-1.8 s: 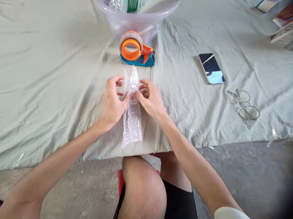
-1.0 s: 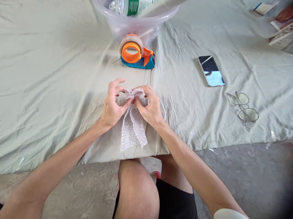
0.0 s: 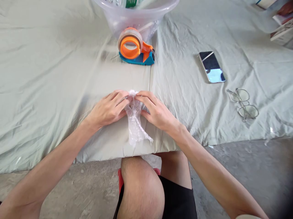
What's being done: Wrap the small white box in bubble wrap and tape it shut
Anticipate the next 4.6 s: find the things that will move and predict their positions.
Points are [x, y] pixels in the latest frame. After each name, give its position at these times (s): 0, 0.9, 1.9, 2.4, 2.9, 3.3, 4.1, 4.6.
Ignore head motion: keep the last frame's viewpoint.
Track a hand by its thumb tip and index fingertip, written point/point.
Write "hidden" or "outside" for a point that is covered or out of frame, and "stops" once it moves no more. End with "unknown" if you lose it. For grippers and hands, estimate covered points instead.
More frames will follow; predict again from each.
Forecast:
bubble wrap sheet: [135, 114] [141, 98] [132, 92] [134, 96] [134, 98] [133, 99] [134, 98] [138, 98]
left hand: [127, 105]/[131, 103] [136, 101]/[126, 105] [129, 98]/[132, 95] [131, 102]/[140, 88] [137, 105]/[133, 90] [136, 106]/[132, 91] [132, 104]/[137, 94] [131, 102]/[139, 92]
right hand: [143, 108]/[131, 100] [133, 98]/[142, 99] [134, 101]/[130, 94] [134, 100]/[131, 95] [134, 101]/[129, 90] [129, 107]/[128, 90] [129, 104]/[129, 88] [127, 103]/[133, 84]

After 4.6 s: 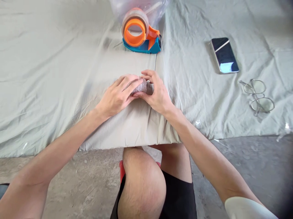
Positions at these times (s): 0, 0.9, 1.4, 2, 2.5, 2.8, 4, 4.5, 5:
bubble wrap sheet: [142, 88] [139, 86] [138, 87] [138, 87] [139, 87] [138, 83] [140, 84] stops
strip of clear tape: [198, 124] [198, 124] [198, 124] [211, 132] [169, 93] [142, 68] [138, 56] [135, 74] [135, 76]
left hand: [135, 92]/[144, 81] [133, 98]/[145, 81] [134, 98]/[143, 80] [135, 96]/[141, 80] [133, 89]/[143, 81] [132, 88]/[141, 83] stops
right hand: [131, 92]/[137, 73] [210, 147]/[235, 138] [206, 144]/[199, 141] [233, 137]/[227, 139] [242, 90]/[249, 91] [148, 65]/[139, 63] [135, 50]/[137, 51] [131, 71]/[132, 73] [131, 73]/[132, 79]

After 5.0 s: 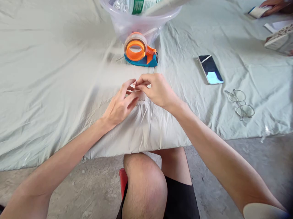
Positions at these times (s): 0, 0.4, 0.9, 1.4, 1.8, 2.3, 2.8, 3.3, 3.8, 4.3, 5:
bubble wrap sheet: [141, 96] [141, 94] [142, 94] [136, 95] [139, 97] [139, 101] [139, 101] [137, 100] [138, 100] stops
left hand: [135, 96]/[142, 93] [135, 98]/[141, 93] [136, 98]/[141, 90] [135, 97]/[139, 94] [136, 101]/[139, 100] [137, 105]/[143, 102] [137, 105]/[138, 103] [138, 103]/[138, 98] [137, 102]/[141, 94] [138, 102]/[141, 97] [89, 76]/[100, 67]
right hand: [134, 85]/[135, 91] [143, 70]/[135, 90] [152, 78]/[137, 83] [135, 77]/[136, 92] [142, 83]/[134, 94] [144, 87]/[136, 98] [144, 83]/[138, 98] [139, 83]/[137, 95] [141, 82]/[137, 95] [140, 82]/[134, 93] [185, 65]/[163, 69]

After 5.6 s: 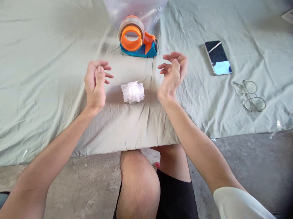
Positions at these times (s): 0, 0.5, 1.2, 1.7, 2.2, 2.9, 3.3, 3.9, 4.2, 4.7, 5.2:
bubble wrap sheet: [133, 92] [133, 91] [131, 89] [131, 87] [131, 86] [129, 87] [129, 86] [129, 86] [130, 86] [131, 86] [128, 85]
left hand: [99, 67]/[106, 66] [132, 96]/[130, 82] [124, 94]/[132, 87] [121, 90]/[131, 90] [119, 90]/[131, 85] [118, 89]/[132, 87] [121, 90]/[132, 89] [117, 88]/[132, 84] [119, 90]/[131, 84] [119, 89]/[131, 83] [122, 90]/[133, 89]
right hand: [179, 53]/[168, 56] [153, 58]/[145, 72] [135, 82]/[131, 80] [134, 80]/[132, 80] [136, 77]/[134, 82] [135, 78]/[133, 83] [134, 79]/[130, 78] [136, 78]/[134, 82] [136, 77]/[135, 82] [135, 76]/[132, 75] [134, 78]/[134, 80]

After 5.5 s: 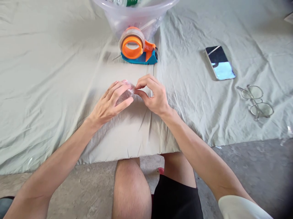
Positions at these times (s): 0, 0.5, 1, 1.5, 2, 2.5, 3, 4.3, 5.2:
bubble wrap sheet: [128, 93] [128, 94] [130, 95] [128, 98] [127, 94] [129, 95] [126, 95] [127, 93] [116, 78]
strip of clear tape: hidden hidden hidden hidden [136, 93] [139, 91] [138, 98] [147, 90] [139, 87]
left hand: [124, 99]/[132, 100] [121, 97]/[131, 98] [125, 102]/[129, 87] [126, 93]/[126, 92] [123, 87]/[122, 91] [128, 95]/[131, 91] [122, 86]/[121, 89] [121, 95]/[125, 85] [122, 94]/[121, 96]
right hand: [134, 89]/[135, 92] [135, 89]/[137, 93] [139, 88]/[137, 90] [134, 91]/[132, 94] [137, 93]/[135, 93] [142, 91]/[139, 91] [144, 98]/[141, 101] [152, 91]/[148, 85] [135, 103]/[138, 75]

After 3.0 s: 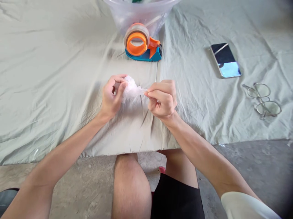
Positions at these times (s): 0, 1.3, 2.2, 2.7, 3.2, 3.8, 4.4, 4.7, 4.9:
bubble wrap sheet: [130, 89] [131, 87] [121, 71] [119, 73] [118, 73] [128, 80] stops
strip of clear tape: [143, 92] [152, 84] [143, 82] [139, 82] hidden hidden [193, 143] [191, 146] [189, 148]
left hand: [127, 81]/[126, 84] [126, 88]/[129, 79] [128, 87]/[125, 90] [124, 107]/[120, 104] [130, 115]/[124, 108] [124, 106]/[125, 91] [122, 101]/[124, 87] [123, 100]/[130, 87] [125, 99]/[129, 85]
right hand: [148, 91]/[146, 94] [157, 85]/[153, 79] [140, 96]/[144, 68] [139, 86]/[136, 82] [129, 114]/[123, 93] [185, 126]/[177, 130] [193, 144]/[189, 152] [189, 142]/[182, 151] [194, 144]/[183, 160]

